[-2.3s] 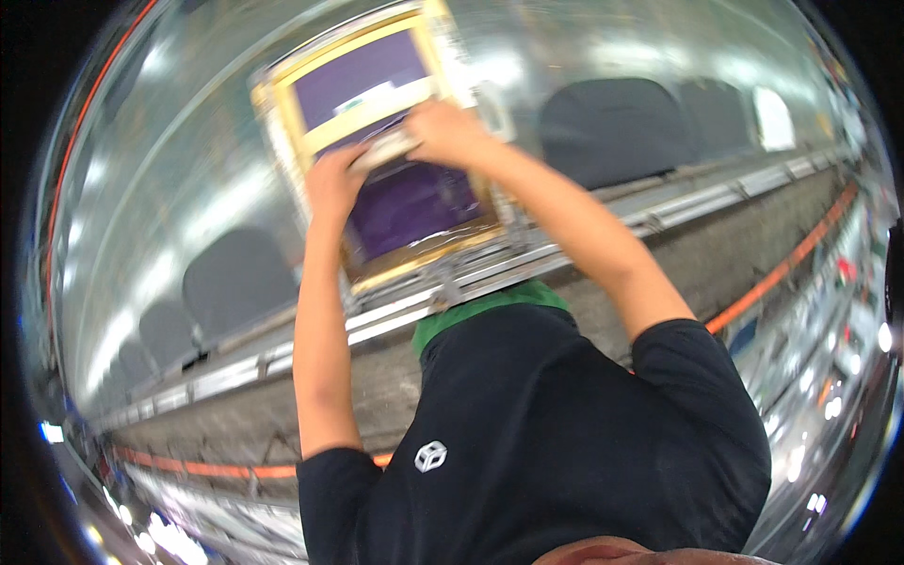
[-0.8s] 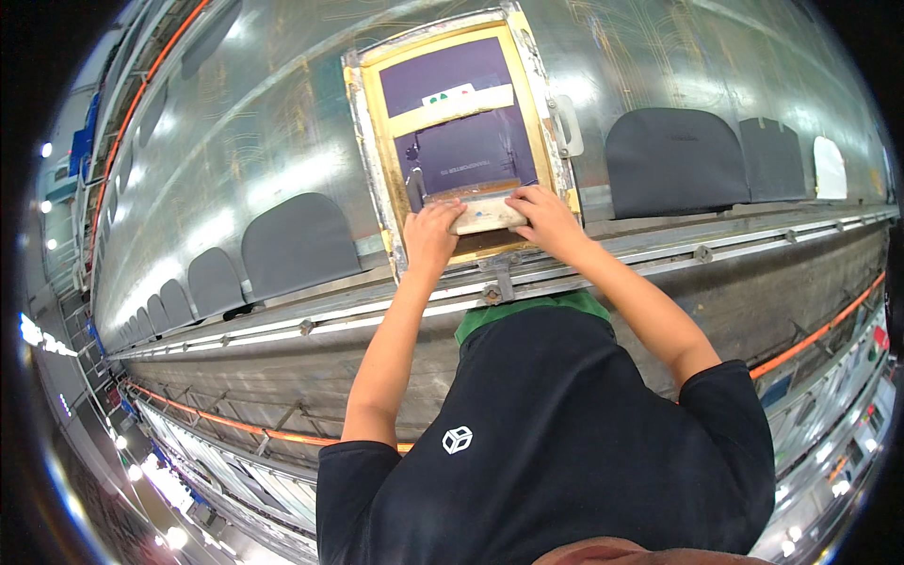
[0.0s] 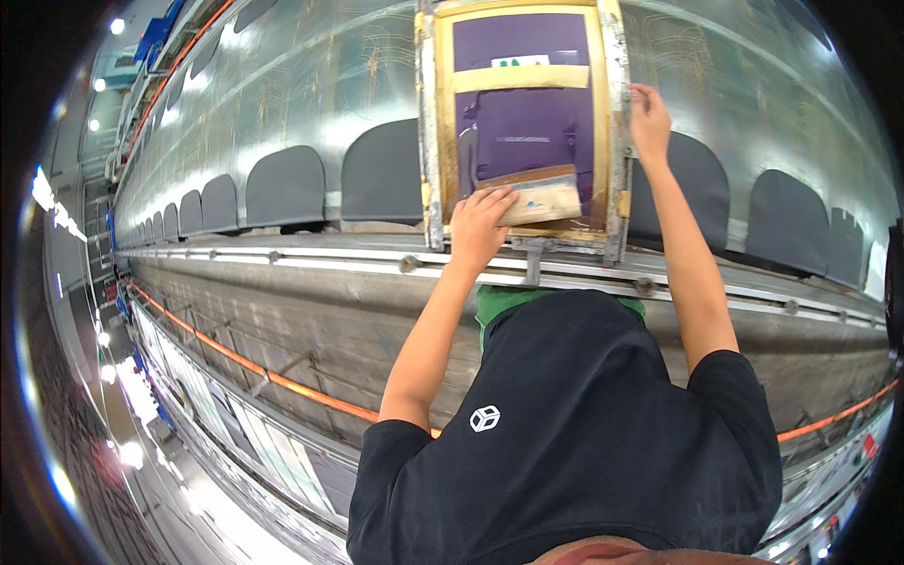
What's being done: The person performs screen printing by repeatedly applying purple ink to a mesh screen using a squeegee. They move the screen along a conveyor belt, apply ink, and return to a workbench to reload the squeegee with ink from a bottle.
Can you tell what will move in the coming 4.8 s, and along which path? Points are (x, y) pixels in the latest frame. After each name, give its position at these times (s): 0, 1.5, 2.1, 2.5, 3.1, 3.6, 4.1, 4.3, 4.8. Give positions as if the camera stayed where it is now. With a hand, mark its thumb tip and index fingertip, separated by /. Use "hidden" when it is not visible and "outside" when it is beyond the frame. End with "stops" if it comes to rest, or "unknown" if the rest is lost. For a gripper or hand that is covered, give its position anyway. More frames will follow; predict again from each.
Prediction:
wooden squeegee: (534, 199) (430, 138) (433, 122) (429, 189) (379, 199) (294, 211) (289, 170) (289, 148) (289, 154)
screen printing frame with purple mesh: (523, 120) (407, 123) (407, 123) (407, 123) (374, 123) (292, 155) (280, 156) stops
left hand: (502, 223)/(515, 192) (399, 152)/(413, 133) (401, 134)/(415, 114) (407, 203)/(418, 183) (366, 222)/(365, 193) (281, 226)/(284, 208) (274, 179)/(280, 167) (275, 158)/(281, 146) (277, 166)/(282, 153)
right hand: (635, 91)/(634, 87) (461, 148)/(452, 125) (464, 136)/(456, 112) (458, 198)/(465, 166) (472, 75)/(481, 69) (349, 113)/(359, 109) (315, 128)/(331, 110) (299, 154)/(302, 136) (304, 159)/(296, 142)

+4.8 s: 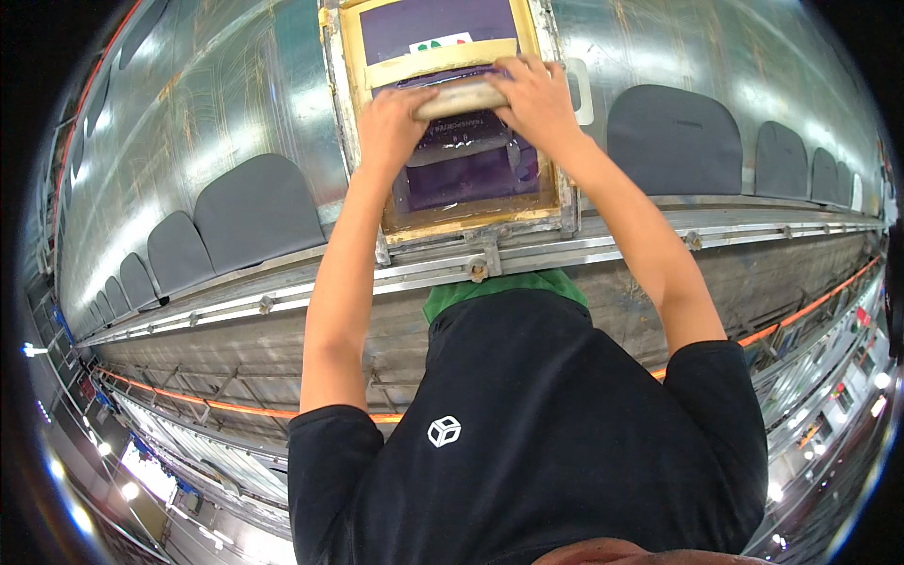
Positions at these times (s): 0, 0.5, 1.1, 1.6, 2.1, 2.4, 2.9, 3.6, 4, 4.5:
wooden squeegee: (460, 99) (462, 117) (467, 170) (411, 194) (273, 238) (277, 262) (257, 188) (267, 227) (259, 181) (271, 225)
screen printing frame with purple mesh: (452, 102) (452, 102) (452, 102) (380, 102) (251, 167) (261, 164) (245, 172) (245, 172) (245, 172) (266, 159)
left hand: (419, 120)/(437, 98) (416, 131)/(436, 109) (433, 188)/(449, 162) (389, 223)/(389, 191) (262, 262)/(258, 238) (261, 275)/(263, 255) (239, 208)/(243, 186) (249, 243)/(256, 222) (240, 196)/(247, 178) (257, 242)/(257, 221)
right hand: (502, 108)/(491, 79) (507, 129)/(494, 97) (568, 76)/(589, 57) (501, 31)/(515, 28) (310, 102)/(323, 93) (319, 104)/(331, 93) (285, 193)/(273, 171) (295, 235)/(281, 212) (285, 191)/(275, 168) (331, 98)/(346, 83)

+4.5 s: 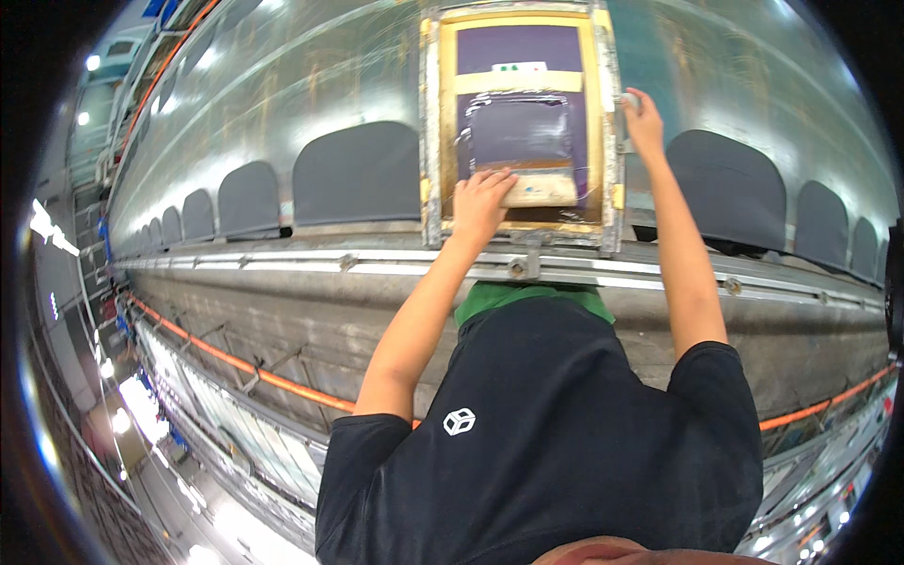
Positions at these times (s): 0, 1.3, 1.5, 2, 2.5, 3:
wooden squeegee: (530, 188) (369, 163) (362, 125) (366, 139) (367, 158) (373, 195)
screen printing frame with purple mesh: (520, 121) (362, 136) stops
left hand: (498, 201)/(514, 177) (345, 179)/(354, 161) (340, 143)/(352, 125) (344, 152)/(353, 134) (343, 168)/(352, 151) (351, 207)/(361, 191)
right hand: (620, 99)/(628, 93) (441, 104)/(459, 84) (378, 136)/(386, 110) (393, 147)/(386, 126) (394, 169)/(387, 149) (395, 203)/(395, 175)

